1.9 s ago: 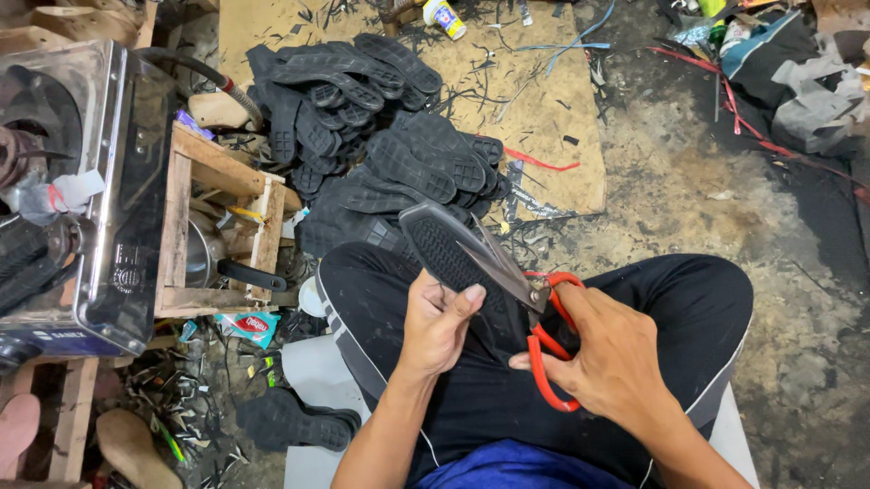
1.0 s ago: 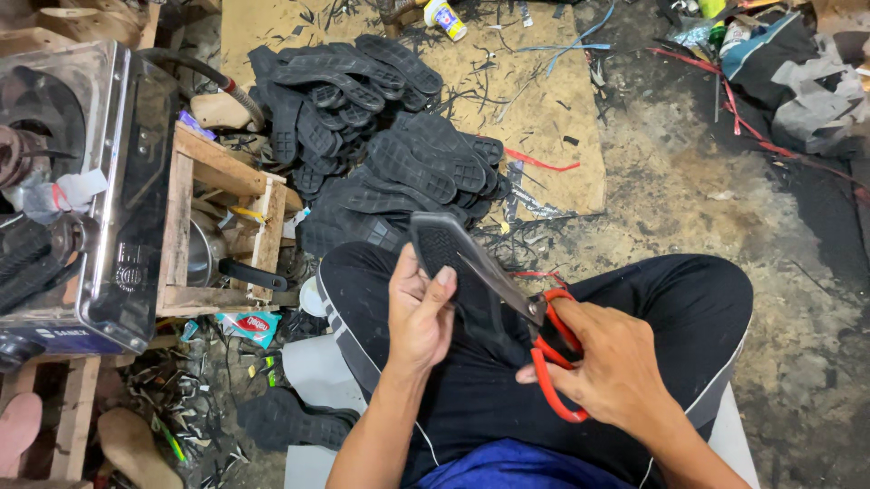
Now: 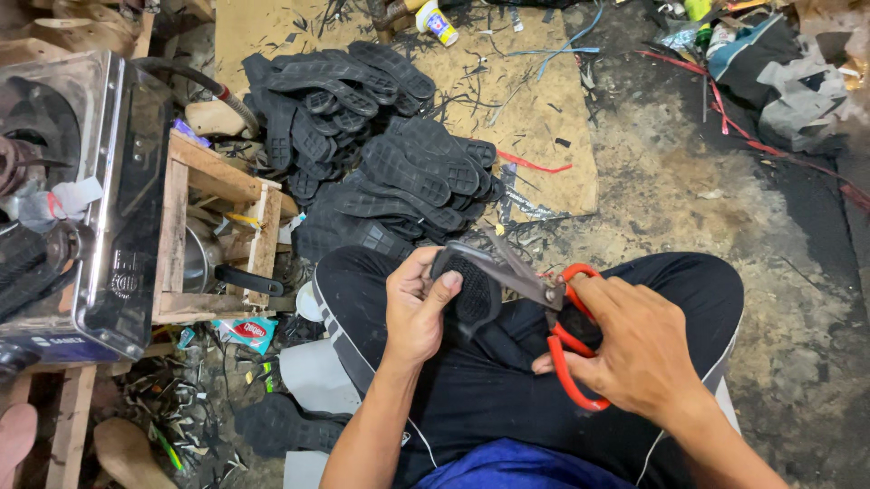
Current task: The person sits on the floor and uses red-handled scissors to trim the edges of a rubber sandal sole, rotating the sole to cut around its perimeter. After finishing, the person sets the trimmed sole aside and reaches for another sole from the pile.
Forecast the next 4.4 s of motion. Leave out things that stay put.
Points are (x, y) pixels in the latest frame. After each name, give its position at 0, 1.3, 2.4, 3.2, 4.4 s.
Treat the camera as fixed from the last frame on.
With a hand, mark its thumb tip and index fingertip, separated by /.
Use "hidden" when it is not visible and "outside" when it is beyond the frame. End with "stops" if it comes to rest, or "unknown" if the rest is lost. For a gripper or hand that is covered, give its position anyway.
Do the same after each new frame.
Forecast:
red-handled scissors: (551, 295) (599, 319) (536, 306) (527, 303) (526, 317)
black rubber sole: (470, 289) (494, 283) (409, 237) (424, 252) (397, 223)
left hand: (457, 274)/(456, 254) (493, 278)/(498, 260) (465, 272)/(434, 233) (462, 277)/(432, 241) (451, 267)/(416, 223)
right hand: (535, 367)/(570, 295) (611, 384)/(642, 330) (515, 367)/(555, 301) (499, 361)/(546, 297) (502, 375)/(546, 313)

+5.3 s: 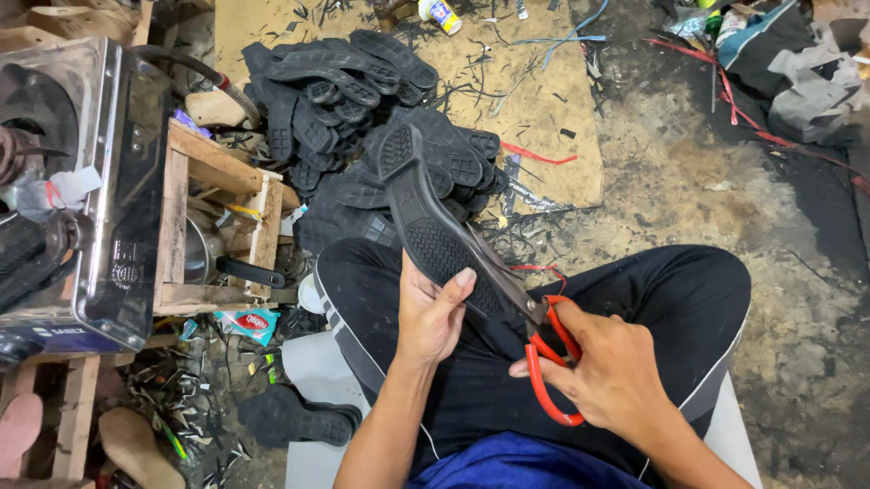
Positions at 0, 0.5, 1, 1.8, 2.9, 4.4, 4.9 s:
red-handled scissors: (533, 311) (549, 317) (536, 320) (537, 327) (535, 309) (535, 289) (577, 266)
black rubber sole: (432, 231) (438, 235) (442, 242) (454, 270) (476, 300) (465, 305) (312, 395)
left hand: (469, 275)/(442, 226) (448, 253)/(438, 216) (464, 270)/(446, 225) (454, 268)/(441, 229) (464, 278)/(460, 255) (452, 296)/(445, 273) (281, 374)/(232, 365)
right hand: (508, 371)/(547, 308) (537, 371)/(562, 332) (517, 379)/(547, 322) (538, 363)/(562, 352) (535, 349)/(549, 315) (526, 325)/(555, 302) (568, 286)/(574, 281)

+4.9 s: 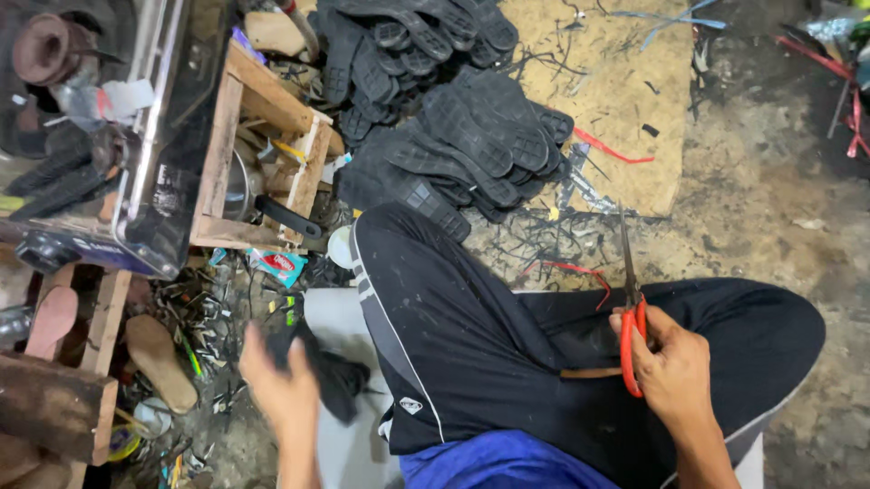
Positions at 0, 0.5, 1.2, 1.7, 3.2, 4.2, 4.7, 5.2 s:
red-handled scissors: (632, 299) (655, 314) (613, 352) (583, 373) (581, 379) (577, 350) (570, 350) (578, 352)
black rubber sole: (466, 134) (470, 136) (460, 218) (462, 245) (459, 268) (494, 296) stops
left hand: (296, 341)/(249, 322) (541, 123)/(475, 84) (498, 245)/(494, 213) (506, 284)/(487, 243) (478, 276)/(464, 253) (510, 302)/(501, 278) (508, 314)/(506, 282) (504, 317)/(502, 279)
right hand: (617, 319)/(623, 313) (639, 339)/(645, 333) (603, 385)/(621, 347) (570, 417)/(599, 368) (568, 417)/(581, 402) (570, 396)/(602, 360) (554, 390)/(594, 375) (565, 393)/(595, 365)

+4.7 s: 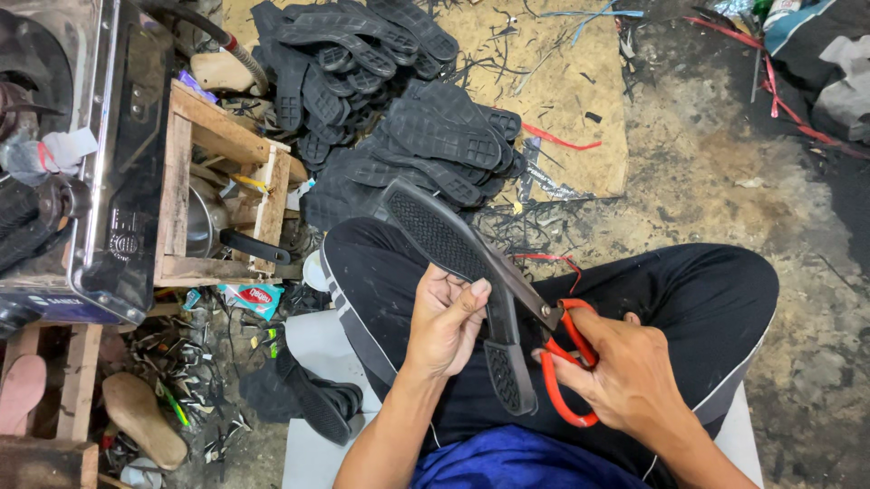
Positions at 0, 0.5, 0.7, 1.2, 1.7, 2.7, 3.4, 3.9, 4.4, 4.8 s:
red-handled scissors: (548, 315) (554, 314) (557, 308) (566, 321) (536, 306) (551, 307) (618, 318) (622, 330) stops
black rubber sole: (469, 276) (471, 271) (476, 275) (443, 273) (470, 281) (489, 299) (531, 298) (538, 303) stops
left hand: (483, 287)/(477, 257) (480, 291)/(472, 256) (492, 297)/(483, 266) (435, 267)/(426, 234) (467, 278)/(458, 239) (478, 279)/(478, 255) (529, 293)/(538, 264) (533, 295)/(541, 268) stops
right hand: (538, 355)/(573, 334) (548, 354)/(572, 324) (548, 352)/(580, 323) (549, 375)/(569, 334) (513, 372)/(562, 306) (529, 376)/(577, 321) (594, 394)/(644, 315) (606, 420)/(645, 319) (599, 402)/(647, 320) (598, 413)/(640, 322)

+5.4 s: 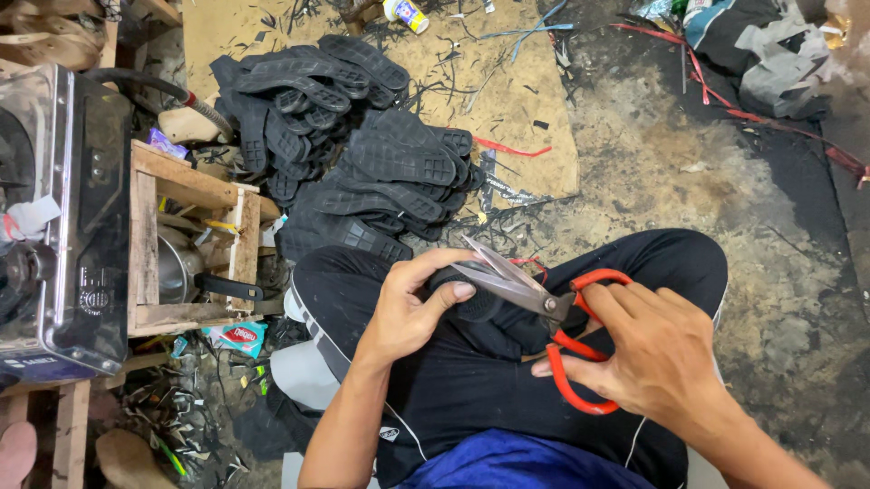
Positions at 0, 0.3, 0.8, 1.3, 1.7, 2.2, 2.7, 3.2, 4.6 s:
red-handled scissors: (553, 307) (560, 315) (604, 293) (556, 306) (508, 297) (505, 295) (507, 306) (507, 317) (493, 316)
black rubber sole: (470, 295) (469, 293) (460, 277) (376, 205) (373, 227) (370, 229) (375, 225) (372, 233) (404, 273)
left hand: (469, 288)/(477, 260) (467, 290)/(473, 263) (461, 276)/(467, 256) (444, 272)/(397, 208) (432, 271)/(380, 226) (432, 273)/(376, 231) (417, 272)/(378, 223) (417, 273)/(370, 216) (413, 274)/(383, 235)
right hand: (542, 373)/(583, 301) (555, 381)/(592, 310) (621, 349)/(637, 300) (538, 350)/(576, 342) (492, 355)/(525, 288) (487, 355)/(525, 292) (493, 362)/(526, 304) (494, 375)/(515, 307) (495, 351)/(516, 337)

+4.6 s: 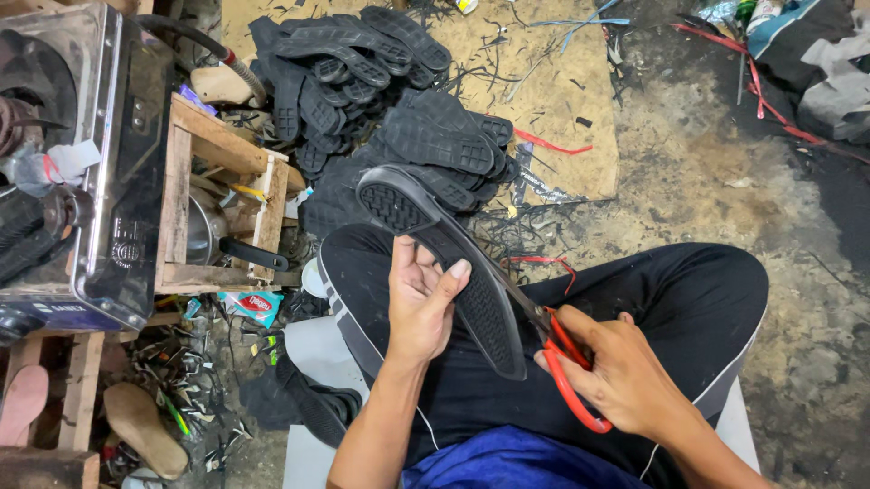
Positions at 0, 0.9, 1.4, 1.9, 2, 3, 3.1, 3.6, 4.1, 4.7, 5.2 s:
red-handled scissors: (541, 319) (546, 311) (539, 297) (537, 305) (537, 300) (572, 312) (577, 313) (595, 303) (618, 324) (615, 312) (559, 296)
black rubber sole: (455, 265) (484, 303) (500, 320) (482, 300) (486, 306) (468, 278) (470, 278) (512, 267) (505, 262) (453, 189) (435, 230)
left hand: (465, 267)/(437, 223) (476, 280)/(462, 232) (494, 296)/(479, 240) (451, 261)/(444, 236) (455, 264)/(448, 241) (464, 263)/(464, 231) (467, 262)/(469, 232) (504, 268)/(513, 237) (489, 268)/(519, 237) (495, 259)/(482, 207) (486, 265)/(456, 217)
right hand: (542, 356)/(563, 343) (550, 348)/(567, 338) (541, 336)/(561, 307) (536, 349)/(556, 300) (535, 343)/(558, 297) (566, 359)/(601, 310) (575, 362)/(600, 308) (587, 353)/(624, 304) (629, 385)/(654, 328) (590, 353)/(630, 349) (532, 350)/(580, 287)

